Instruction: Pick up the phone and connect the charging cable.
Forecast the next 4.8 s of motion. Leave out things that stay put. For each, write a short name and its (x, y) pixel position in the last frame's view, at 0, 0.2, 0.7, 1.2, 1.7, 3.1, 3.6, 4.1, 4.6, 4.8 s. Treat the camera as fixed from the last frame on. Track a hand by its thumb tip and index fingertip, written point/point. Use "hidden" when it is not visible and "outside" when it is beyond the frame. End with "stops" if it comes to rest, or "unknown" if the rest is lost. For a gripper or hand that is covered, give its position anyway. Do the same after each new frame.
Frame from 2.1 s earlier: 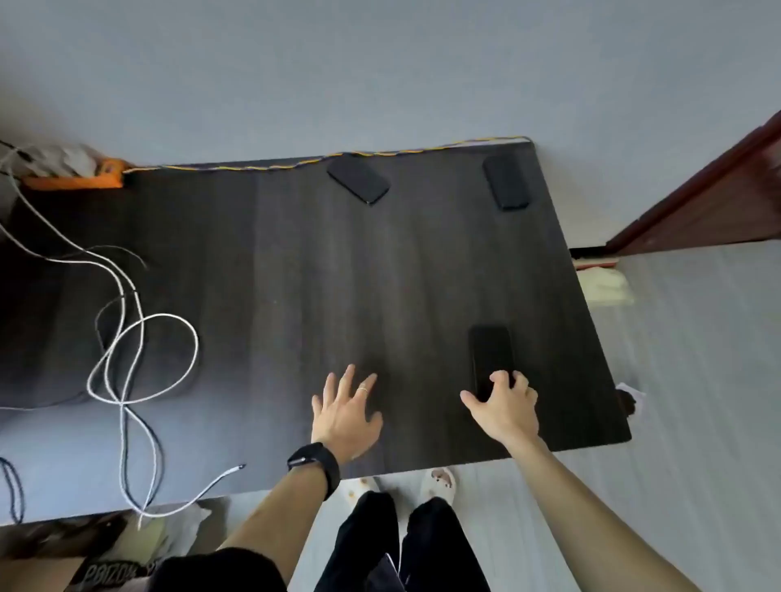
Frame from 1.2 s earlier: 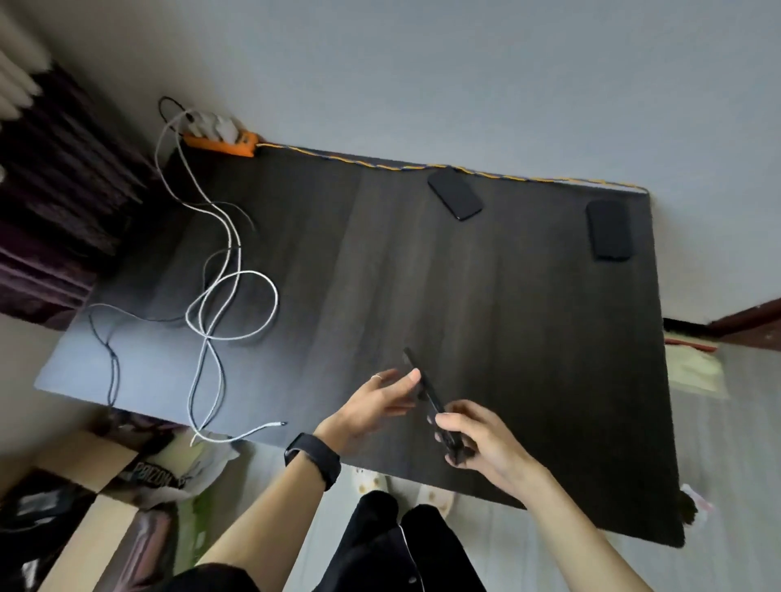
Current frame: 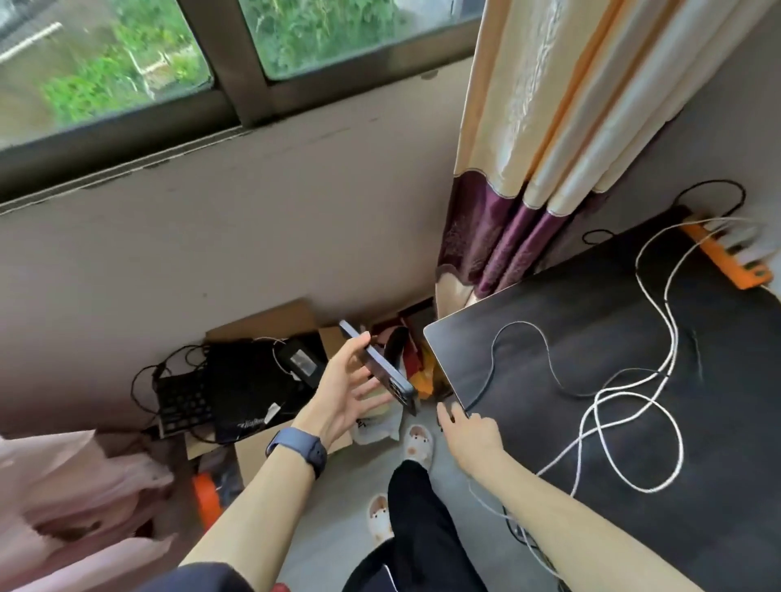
black smartphone: (379, 365) (370, 357) (422, 321) (448, 315) (496, 340) (502, 309) (525, 322) (499, 366) (489, 378) (489, 378)
black multi-head charging cable: (527, 323) (518, 327) (528, 316) (541, 330) (552, 348) (519, 366) (505, 372) (539, 373) (545, 339) (542, 344)
left hand: (375, 342)/(381, 355) (365, 330)/(371, 351) (418, 282)/(429, 312) (452, 277)/(460, 306) (523, 308)/(530, 332) (497, 255)/(518, 297) (510, 284)/(522, 333) (540, 357)/(529, 349) (523, 405)/(517, 388) (519, 407)/(517, 392)
right hand: (464, 433)/(445, 395) (445, 405)/(443, 399) (483, 363)/(474, 356) (528, 389)/(521, 377) (518, 392)/(503, 423) (590, 405)/(582, 404) (570, 404)/(559, 397) (597, 403)/(590, 397) (574, 391)/(566, 382) (570, 394)/(560, 387)

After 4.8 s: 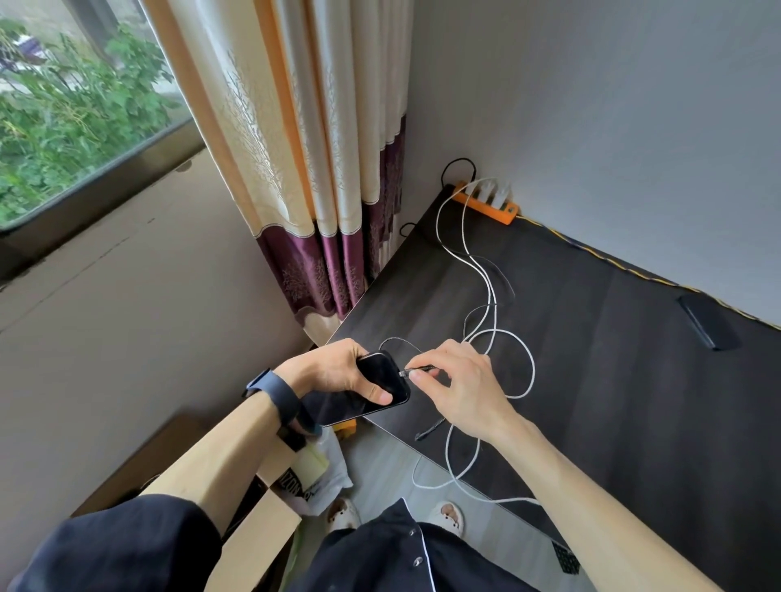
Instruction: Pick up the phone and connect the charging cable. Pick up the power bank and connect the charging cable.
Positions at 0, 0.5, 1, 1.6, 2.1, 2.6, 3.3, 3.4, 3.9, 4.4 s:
black smartphone: (355, 392) (362, 396) (369, 405) (399, 382) (376, 356) (358, 338) (357, 325) (369, 331) (354, 324) (353, 322)
black multi-head charging cable: (394, 338) (395, 336) (396, 337) (399, 343) (413, 345) (395, 322) (397, 357) (409, 369) (394, 351) (394, 351)
left hand: (389, 401)/(384, 389) (397, 411)/(386, 393) (401, 418)/(391, 402) (402, 364)/(349, 338) (386, 360)/(376, 360) (355, 331)/(345, 319) (374, 331)/(385, 304) (389, 336)/(398, 310) (385, 325)/(379, 309) (572, 376)/(576, 354)
right hand: (415, 369)/(407, 367) (421, 386)/(415, 387) (423, 392)/(419, 393) (434, 384)/(452, 415) (409, 404)/(408, 416) (396, 393)/(388, 367) (398, 435)/(413, 407) (407, 443)/(422, 419) (412, 426)/(417, 396) (611, 472)/(619, 454)

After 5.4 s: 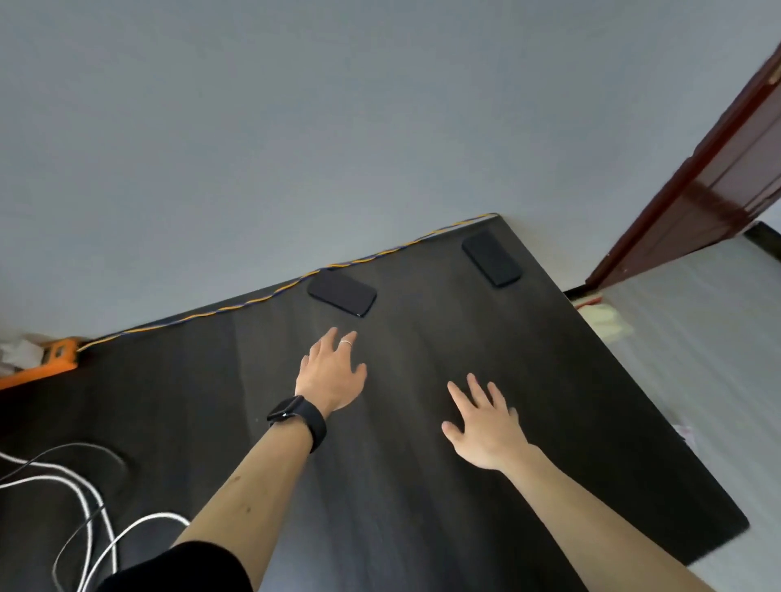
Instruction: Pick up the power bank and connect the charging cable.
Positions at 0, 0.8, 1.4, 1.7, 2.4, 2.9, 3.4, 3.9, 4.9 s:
black phone-shaped power bank: (342, 292) (367, 390) (381, 457) (343, 520) outside outside outside outside outside
white charging cable: (161, 515) (161, 515) (161, 515) (161, 515) (161, 515) (161, 515) (159, 501) (201, 560) (172, 470)
left hand: (362, 364)/(349, 332) (386, 438)/(368, 418) (387, 441)/(374, 445) (345, 509)/(341, 508) outside outside outside outside outside
right hand: (444, 421)/(451, 382) (445, 436)/(450, 387) (461, 493)/(466, 433) (426, 543)/(428, 501) outside outside outside (348, 530)/(352, 528) outside

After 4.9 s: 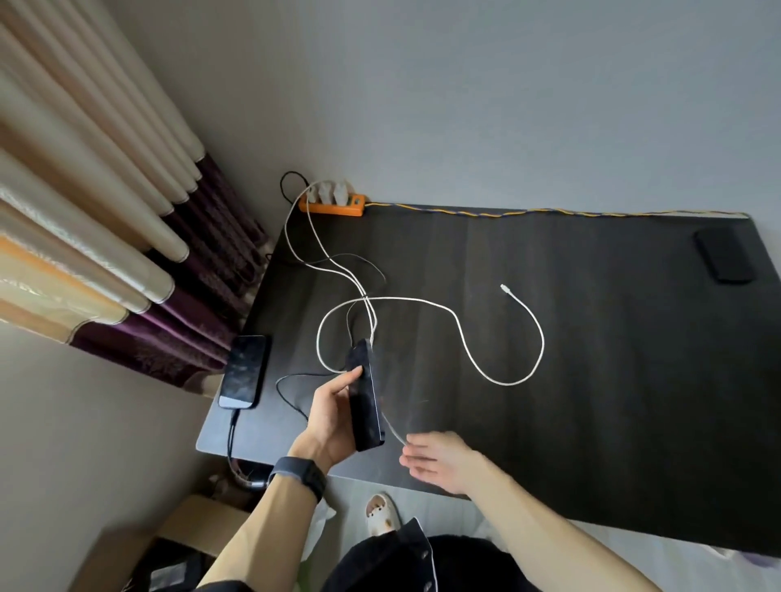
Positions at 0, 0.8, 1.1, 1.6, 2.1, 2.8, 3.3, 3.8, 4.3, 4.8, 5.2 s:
black phone-shaped power bank: (365, 394) (370, 386) (382, 353) (410, 358) (412, 360) (408, 358) (408, 370) (354, 435) (355, 407) (344, 387) (344, 387)
white charging cable: (372, 330) (375, 343) (385, 323) (390, 333) (388, 332) (382, 315) (386, 319) (393, 359) (391, 368) (379, 359) (379, 359)
left hand: (370, 373)/(386, 386) (371, 380)/(382, 376) (383, 358)/(391, 349) (414, 357)/(415, 366) (420, 361)/(417, 369) (417, 362)/(412, 367) (417, 380)/(409, 376) (354, 439)/(344, 430) (350, 423)/(343, 389) (326, 380)/(325, 355) (304, 377)/(315, 350)
right hand: (406, 438)/(410, 449) (476, 360)/(454, 364) (463, 382)/(460, 391) (454, 390)/(454, 405) (448, 392)/(446, 407) (446, 390)/(445, 404) (438, 412)/(443, 430) (440, 491)/(435, 476) (416, 480)/(413, 458) (342, 461)/(345, 425) (330, 434)/(332, 399)

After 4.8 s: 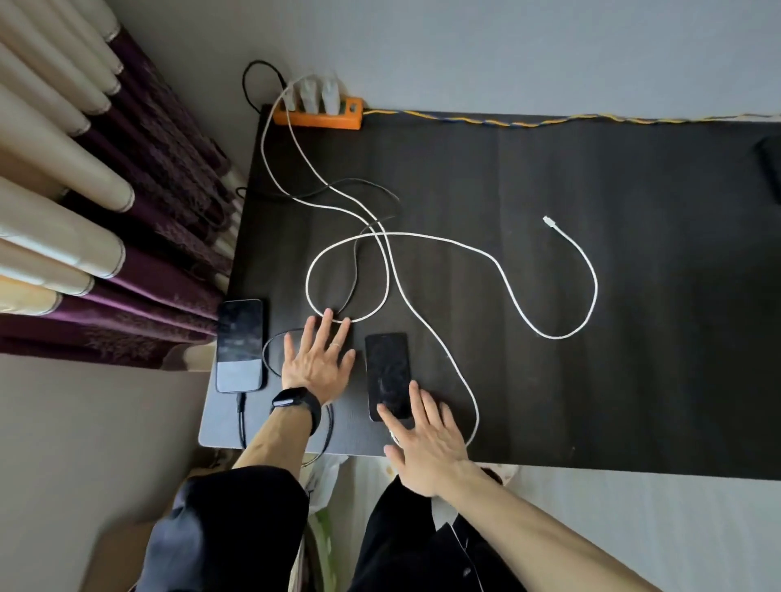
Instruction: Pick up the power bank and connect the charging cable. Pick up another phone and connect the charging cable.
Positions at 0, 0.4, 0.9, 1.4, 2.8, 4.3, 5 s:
black smartphone: (772, 167) (772, 167) (772, 167) (772, 167) (772, 167) (703, 356) (503, 270)
white charging cable: (445, 240) (445, 240) (445, 240) (445, 240) (445, 240) (445, 240) (430, 229)
left hand: (351, 348)/(344, 316) (323, 345)/(329, 311) (420, 371)/(420, 338) (717, 413)/(701, 372) outside (743, 380)/(719, 376) (526, 282)/(510, 278)
right hand: (387, 442)/(382, 399) (366, 412)/(362, 370) (495, 423)/(502, 378) outside outside (768, 399)/(744, 379) (575, 248)/(585, 244)

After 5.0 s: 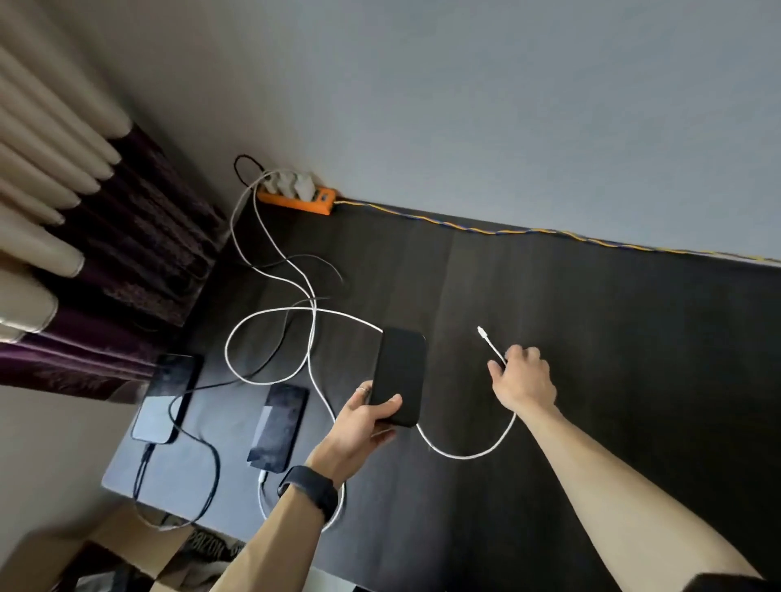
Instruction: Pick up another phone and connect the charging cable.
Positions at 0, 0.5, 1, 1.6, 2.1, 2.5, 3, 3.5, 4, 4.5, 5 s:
black smartphone: (398, 376) (432, 369) (524, 398) (547, 452) (549, 476) (549, 474) (540, 460) (522, 450) (500, 445) (480, 445) (390, 430)
white charging cable: (353, 317) (360, 324) (414, 354) (423, 384) (422, 387) (420, 385) (418, 381) (414, 378) (402, 368) (390, 353) (375, 337)
left hand: (401, 398)/(397, 387) (439, 399)/(431, 387) (551, 451)/(556, 445) (595, 535)/(588, 522) (608, 561)/(599, 553) (604, 560)/(580, 555) (606, 563)/(595, 545) (587, 547)/(571, 526) (557, 540)/(545, 529) (518, 527)/(505, 516) (396, 479)/(389, 472)
right hand: (496, 363)/(511, 360) (559, 446)/(566, 417) (663, 535)/(643, 543) outside outside outside (624, 584)/outside (613, 567)/outside (583, 556)/(575, 585) (529, 543)/(518, 559) (447, 476)/(444, 479)

